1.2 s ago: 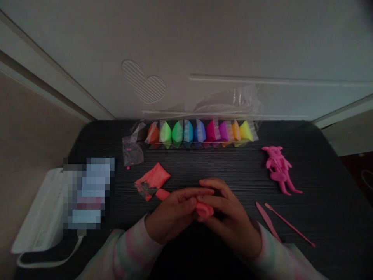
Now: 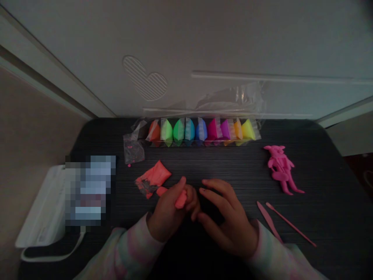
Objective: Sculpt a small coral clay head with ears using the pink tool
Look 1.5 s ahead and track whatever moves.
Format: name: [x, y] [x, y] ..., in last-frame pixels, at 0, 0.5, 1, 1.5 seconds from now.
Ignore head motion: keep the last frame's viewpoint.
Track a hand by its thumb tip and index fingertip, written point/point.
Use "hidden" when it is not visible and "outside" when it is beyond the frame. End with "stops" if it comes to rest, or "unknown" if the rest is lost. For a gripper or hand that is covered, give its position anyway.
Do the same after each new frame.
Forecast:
coral clay lump: [181, 200] [186, 208] [187, 213] [189, 219]
left hand: [187, 178]/[188, 205] [192, 183]/[199, 210] [209, 201]/[208, 181] [198, 188]/[210, 200]
right hand: [204, 216]/[200, 194] [209, 213]/[203, 192] [213, 209]/[207, 189] [217, 204]/[211, 188]

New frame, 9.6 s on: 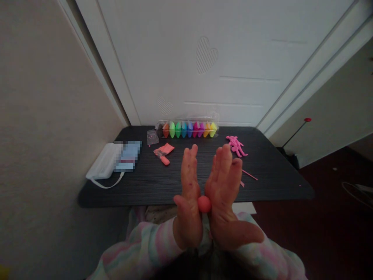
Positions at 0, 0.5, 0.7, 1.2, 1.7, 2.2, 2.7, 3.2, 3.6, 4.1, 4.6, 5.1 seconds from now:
coral clay lump: [204, 205] [202, 205] [201, 205] [189, 187] [193, 186] [196, 177] [196, 177] [195, 176] [191, 163] [190, 155] [190, 155] [193, 156]

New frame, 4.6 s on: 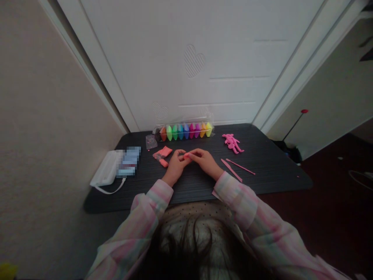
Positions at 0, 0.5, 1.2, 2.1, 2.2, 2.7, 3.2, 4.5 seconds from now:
left hand: [192, 158]/[187, 154] [195, 160]/[192, 159] [188, 153]/[188, 155] [187, 153]/[187, 154] [187, 153]/[187, 154] [189, 156]/[189, 154] [186, 154]/[184, 153] [187, 155]/[187, 153]
right hand: [189, 155]/[187, 155] [190, 154]/[189, 155] [189, 152]/[187, 152] [197, 147]/[194, 148] [197, 147]/[194, 148] [192, 155]/[192, 146] [197, 149]/[195, 144] [190, 154]/[189, 151]

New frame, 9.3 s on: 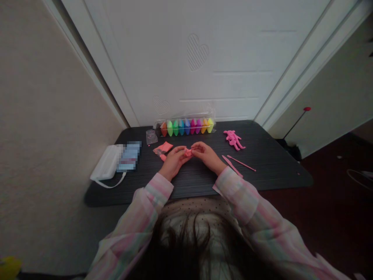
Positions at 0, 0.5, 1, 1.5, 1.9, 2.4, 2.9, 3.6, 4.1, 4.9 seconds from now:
coral clay lump: [188, 152] [187, 158] [184, 158] [189, 154] [181, 158] [183, 160] [177, 161] [178, 157] [186, 154] [190, 153]
left hand: [187, 151]/[187, 148] [188, 159]/[190, 150] [185, 161]/[185, 153] [191, 153]/[193, 151] [184, 146]/[185, 154] [184, 144]/[179, 160] [180, 143]/[179, 158] [179, 143]/[186, 151] [188, 149]/[190, 146] [190, 151]/[191, 149]
right hand: [191, 152]/[192, 149] [190, 155]/[191, 153] [196, 147]/[195, 148] stops

